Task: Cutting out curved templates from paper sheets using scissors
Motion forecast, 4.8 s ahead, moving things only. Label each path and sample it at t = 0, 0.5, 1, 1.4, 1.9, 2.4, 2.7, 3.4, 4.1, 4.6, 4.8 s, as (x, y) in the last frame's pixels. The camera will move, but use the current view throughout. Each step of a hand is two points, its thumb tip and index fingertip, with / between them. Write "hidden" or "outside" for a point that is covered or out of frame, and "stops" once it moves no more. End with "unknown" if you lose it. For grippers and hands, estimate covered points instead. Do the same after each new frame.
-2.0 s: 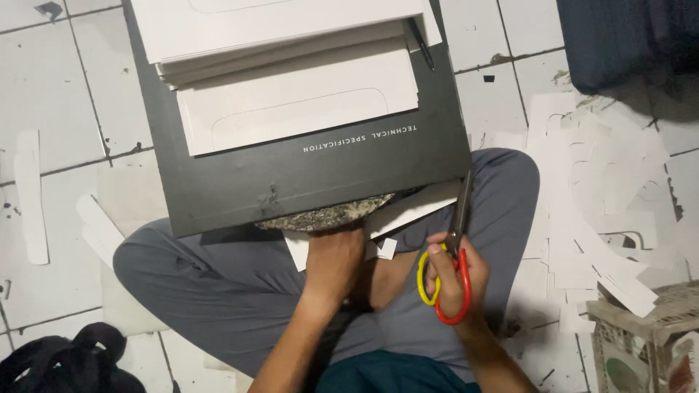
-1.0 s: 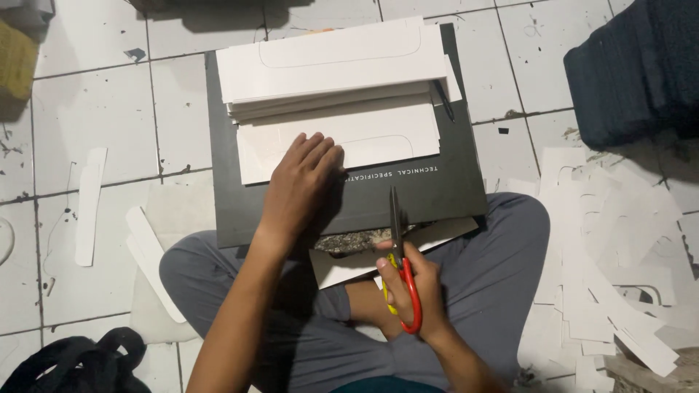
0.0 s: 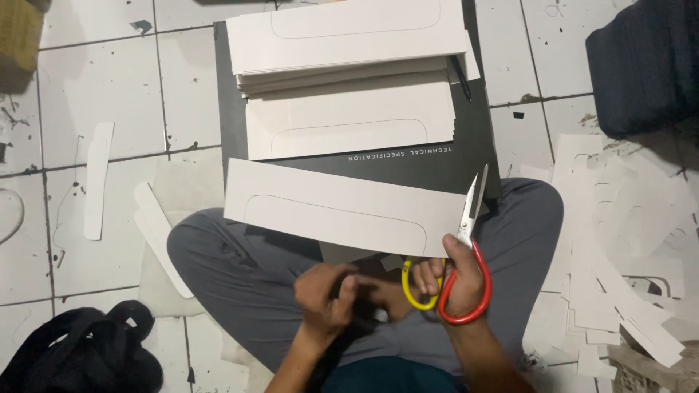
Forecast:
scissors with red and yellow handles: (462, 247) (429, 259) (412, 272) (411, 274) (410, 270) (407, 272) (405, 275) (404, 284) (395, 276) stops
white paper sheet with curved outline: (344, 210) (301, 226) (302, 240) (298, 248) (294, 252) (285, 247) (278, 237) (271, 197) (308, 155) (314, 153) (317, 149)
left hand: (352, 275)/(354, 270) (351, 226)/(360, 235) (371, 244)/(376, 250) (375, 253)/(375, 237) (371, 257)/(369, 234) (365, 261)/(367, 238) (357, 258)/(362, 242) (349, 243)/(352, 245) (359, 226)/(350, 250) (360, 230)/(355, 234) (361, 227)/(355, 241)
right hand: (452, 240)/(442, 247) (417, 265)/(402, 248) (395, 275)/(392, 278) (394, 278)/(388, 274) (398, 275)/(385, 267) (397, 280)/(385, 276) (397, 283)/(384, 282) (396, 291)/(384, 293) (389, 276)/(374, 291) (387, 276)/(371, 279) (387, 275)/(371, 276)

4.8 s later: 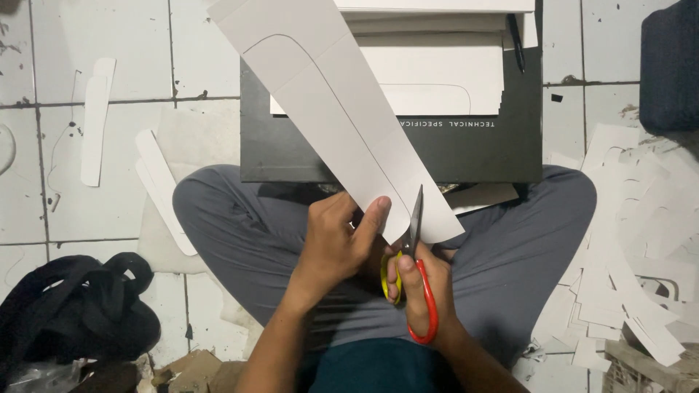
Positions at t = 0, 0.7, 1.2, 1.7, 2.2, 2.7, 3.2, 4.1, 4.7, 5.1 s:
scissors with red and yellow handles: (412, 255) (406, 262) (404, 266) (405, 267) (406, 269) (407, 270) (410, 272) (422, 274) stops
white paper sheet with curved outline: (336, 115) (357, 110) (363, 113) (365, 120) (372, 143) (369, 144) (369, 148) (393, 184) (386, 215) (393, 224)
left hand: (384, 203)/(374, 217) (379, 207)/(361, 223) (377, 211)/(366, 224) (377, 211)/(363, 227) (368, 198)/(361, 221) (367, 202)/(364, 224) (367, 202)/(368, 214) (390, 229)/(386, 244) (368, 207)/(362, 226) (376, 216)/(370, 235)
right hand: (405, 256)/(383, 255) (397, 266)/(381, 264) (397, 270)/(383, 274) (395, 269)/(385, 279) (392, 275)/(392, 292) (392, 271)/(393, 283) (392, 274)/(392, 278) (397, 267)/(398, 262) (392, 285)/(392, 273) (396, 283)/(398, 282)

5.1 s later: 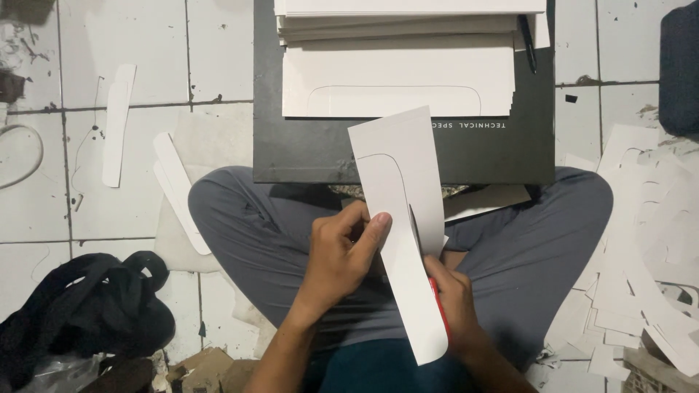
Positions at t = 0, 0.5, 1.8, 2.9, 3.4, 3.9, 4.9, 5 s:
scissors with red and yellow handles: (431, 283) (431, 284) (431, 266) (430, 254) (426, 254) (424, 256) (435, 257) (431, 258)
white paper sheet with curved outline: (402, 227) (399, 229) (406, 266) (398, 267) (387, 267) (372, 273) (405, 270) (367, 276)
left hand: (385, 218)/(379, 238) (383, 217)/(383, 238) (395, 218)/(396, 230) (397, 217)/(389, 239) (394, 219)/(394, 231) (386, 220)/(376, 237) (385, 233)/(394, 203) (416, 257)/(409, 205)
right hand: (405, 286)/(408, 285) (401, 283)/(407, 282) (402, 268)/(402, 258) (418, 259)/(401, 225) (420, 259)/(403, 260) (418, 261)/(400, 262) (430, 261)/(401, 249) (432, 257)/(407, 263)

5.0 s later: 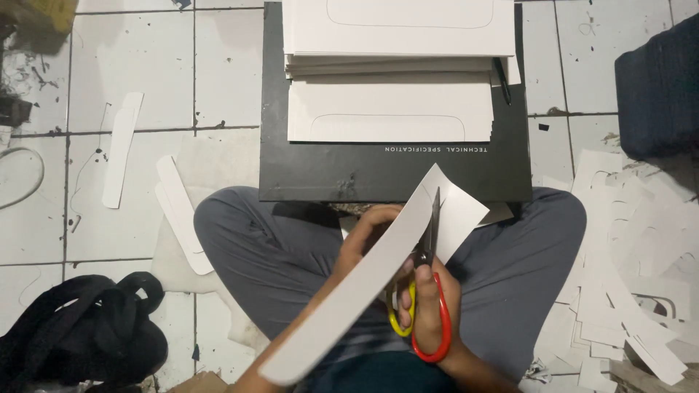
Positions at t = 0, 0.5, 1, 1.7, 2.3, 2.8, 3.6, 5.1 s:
scissors with red and yellow handles: (424, 269) (420, 264) (428, 258) (427, 262) (426, 265) (423, 265) (339, 260) (449, 267)
white paper sheet with curved outline: (366, 284) (338, 263) (347, 258) (333, 245) (320, 239) (314, 234) (165, 204) (215, 186)
white paper sheet with curved outline: (390, 111) (390, 111) (390, 111) (390, 111) (390, 111) (390, 111) (390, 111) (392, 128)
left hand: (411, 266)/(404, 218) (401, 225)/(399, 245) (408, 228)/(410, 239) (399, 227)/(395, 244) (394, 225)/(387, 244) (389, 227)/(383, 243) (236, 249)/(248, 253) (318, 148)/(286, 139)
right hand: (426, 266)/(401, 274) (421, 264)/(395, 263) (425, 256)/(405, 259) (422, 263)/(402, 267) (420, 267)/(401, 271) (419, 267)/(401, 276) (320, 268)/(319, 271) (434, 268)/(437, 237)

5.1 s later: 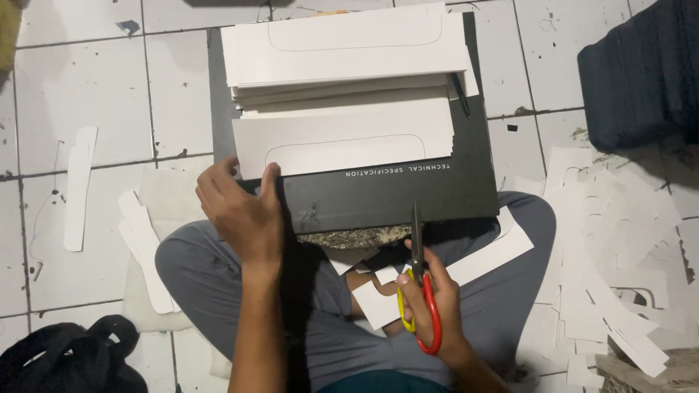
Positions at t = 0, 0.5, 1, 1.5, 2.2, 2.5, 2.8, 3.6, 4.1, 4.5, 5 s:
scissors with red and yellow handles: (419, 273) (455, 254) (443, 252) (384, 281) (388, 277) (389, 277) (389, 274) (379, 277) (369, 278) stops
white paper sheet with curved outline: (344, 139) (336, 215) (315, 221) (246, 237) (258, 253) (257, 256) (255, 256) (255, 213) (231, 216) (232, 217) (220, 200)
left hand: (273, 164)/(236, 160) (220, 236)/(218, 233) (236, 250)/(244, 252) (323, 240)/(337, 256) (338, 250)/(350, 257) (337, 250)/(348, 261) (334, 248)/(345, 263) (316, 236)/(329, 260) (327, 238)/(331, 279) (331, 241)/(336, 274) (327, 240)/(326, 274)
right hand: (403, 277)/(406, 243) (467, 249)/(434, 264) (432, 240)/(422, 241) (371, 286)/(359, 265) (374, 284)/(365, 279) (377, 278)/(362, 273) (379, 277)/(363, 273) (366, 284)/(355, 279) (359, 280)/(343, 273) (361, 279)/(354, 287) (358, 281)/(347, 289)

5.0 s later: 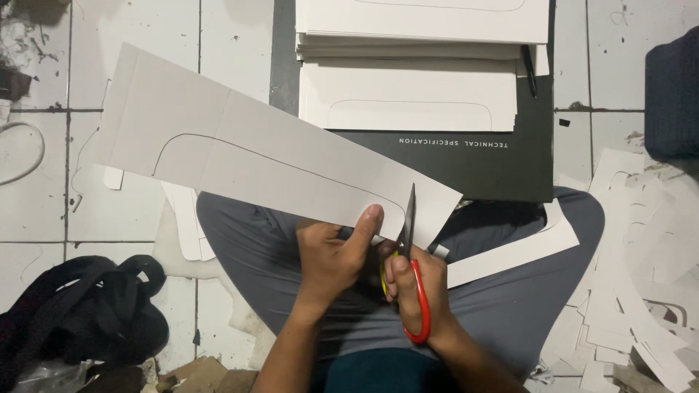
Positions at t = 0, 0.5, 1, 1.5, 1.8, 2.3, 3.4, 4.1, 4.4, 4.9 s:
scissors with red and yellow handles: (406, 258) (403, 262) (403, 265) (404, 267) (405, 268) (407, 268) (398, 260) (399, 264) (399, 262) (397, 281)
white paper sheet with curved outline: (273, 155) (271, 142) (279, 122) (296, 113) (301, 112) (306, 117) (361, 121) (358, 129) (357, 130) (338, 159)
left hand: (374, 211)/(367, 245) (370, 212)/(361, 244) (370, 213)/(355, 241) (367, 219)/(365, 220) (365, 219)/(362, 226) (363, 217)/(358, 224) (376, 213)/(365, 238) (374, 219)/(362, 242) (372, 217)/(361, 244) (343, 193)/(346, 201)
right hand: (398, 257)/(381, 265) (395, 265)/(375, 268) (396, 267)/(377, 274) (399, 273)/(378, 277) (397, 277)/(381, 275) (396, 273)/(383, 275) (387, 263)/(375, 263) (389, 265)/(387, 281) (387, 261)/(393, 282) (381, 289)/(378, 297)

